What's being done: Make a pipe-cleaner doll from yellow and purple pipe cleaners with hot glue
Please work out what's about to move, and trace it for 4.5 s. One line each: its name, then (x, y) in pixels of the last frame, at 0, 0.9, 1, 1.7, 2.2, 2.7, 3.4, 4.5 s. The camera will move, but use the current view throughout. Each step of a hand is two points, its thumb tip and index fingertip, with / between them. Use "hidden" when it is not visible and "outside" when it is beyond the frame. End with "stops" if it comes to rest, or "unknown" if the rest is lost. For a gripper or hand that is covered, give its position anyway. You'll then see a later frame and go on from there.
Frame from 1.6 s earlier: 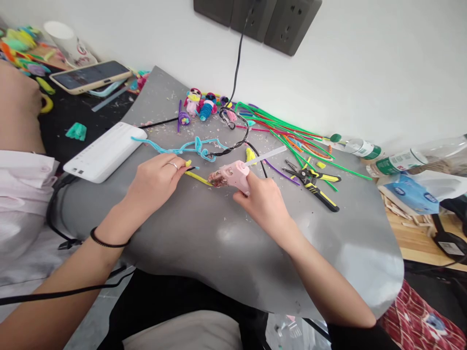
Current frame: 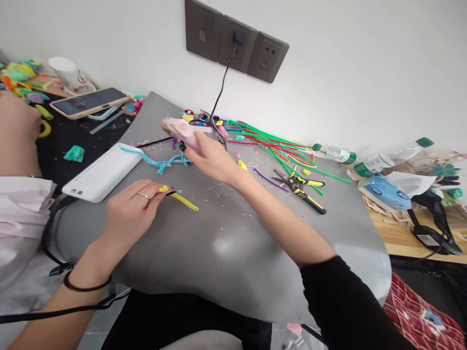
pink hot glue gun: (182, 131) (153, 121) stops
yellow pipe cleaner strip: (179, 197) (177, 191) (186, 193) (225, 199) (221, 200) (225, 204) (240, 222) (235, 221)
small light blue scrap: hidden (169, 187) (180, 189) (239, 188) hidden hidden hidden (289, 159)
left hand: (161, 187)/(169, 195) (163, 184)/(169, 188) (176, 185)/(179, 189) (223, 192)/(219, 199) (218, 191)/(218, 197) (218, 195)/(221, 195) (235, 210)/(239, 215) (235, 249)/(239, 206)
right hand: (190, 148)/(186, 142) (199, 165)/(187, 157) (211, 193)/(205, 181) (233, 195)/(232, 193) (237, 177)/(236, 183) (305, 164)/(300, 163) (240, 239)/(237, 224) (242, 228)/(240, 223)

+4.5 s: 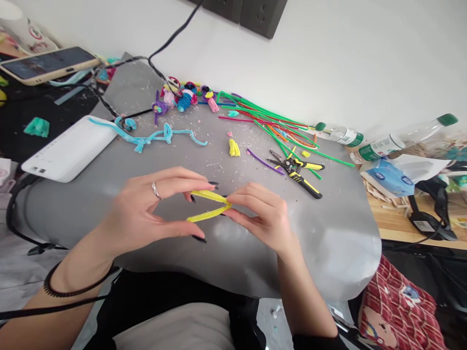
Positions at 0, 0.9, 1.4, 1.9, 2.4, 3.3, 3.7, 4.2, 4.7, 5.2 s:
left hand: (209, 236)/(215, 188) (207, 202)/(215, 199) (205, 198)/(211, 196) (208, 200)/(217, 198) (208, 198)/(217, 201) (209, 199)/(218, 203) (201, 198)/(213, 200) (202, 197)/(216, 202) (201, 197)/(211, 199) (213, 203)/(220, 203)
right hand: (223, 212)/(221, 207) (225, 207)/(223, 206) (224, 206)/(225, 205) (225, 205)/(225, 205) (224, 205)/(224, 205) (229, 206)/(224, 206) (232, 205)/(227, 206) (231, 206)/(227, 207) (231, 205)/(227, 206) (227, 208)/(223, 209)

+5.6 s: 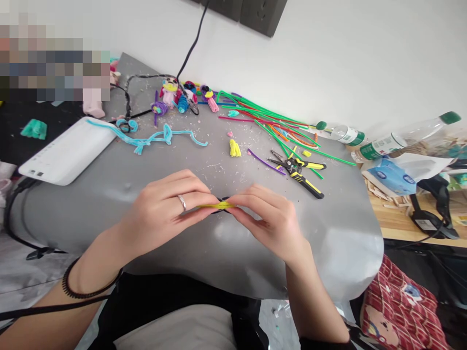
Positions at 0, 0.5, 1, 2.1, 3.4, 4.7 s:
yellow pipe cleaner strip: (220, 205) (222, 204) (221, 204) (232, 155) (242, 120) (251, 113)
left hand: (215, 203)/(222, 207) (215, 202)/(221, 206) (215, 202)/(222, 208) (224, 151)/(230, 151) (205, 72)/(209, 45) (213, 83)/(210, 79)
right hand: (231, 209)/(224, 208) (234, 207)/(227, 211) (234, 208)/(226, 212) (242, 157)/(236, 158) (254, 125)/(250, 126) (259, 122)/(257, 123)

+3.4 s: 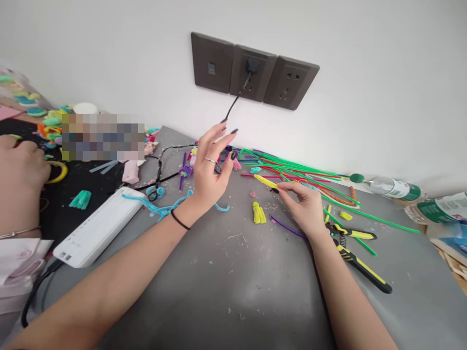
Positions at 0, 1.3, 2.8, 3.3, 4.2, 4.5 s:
yellow pipe cleaner strip: (266, 182) (276, 174) stops
left hand: (233, 155)/(237, 135) (239, 157)/(235, 148) (245, 161)/(240, 151) (243, 160)/(239, 149) (246, 160)/(240, 158) (244, 161)/(241, 159)

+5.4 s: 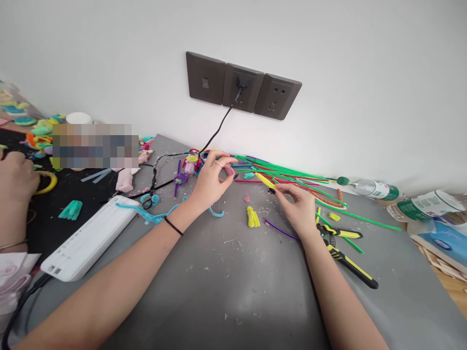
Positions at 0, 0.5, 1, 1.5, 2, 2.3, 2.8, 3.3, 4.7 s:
yellow pipe cleaner strip: (266, 181) (255, 195) (256, 195) (256, 195) (257, 193) (256, 192) stops
left hand: (232, 175)/(238, 163) (251, 194)/(255, 192) (251, 195)/(251, 196) (251, 195)/(251, 196) (247, 187)/(249, 185) (244, 184)/(240, 189) (246, 186)/(241, 193) (246, 186)/(241, 197) (239, 181)/(237, 196)
right hand: (276, 191)/(272, 189) (265, 198)/(260, 199) (263, 199)/(257, 200) (264, 199)/(260, 200) stops

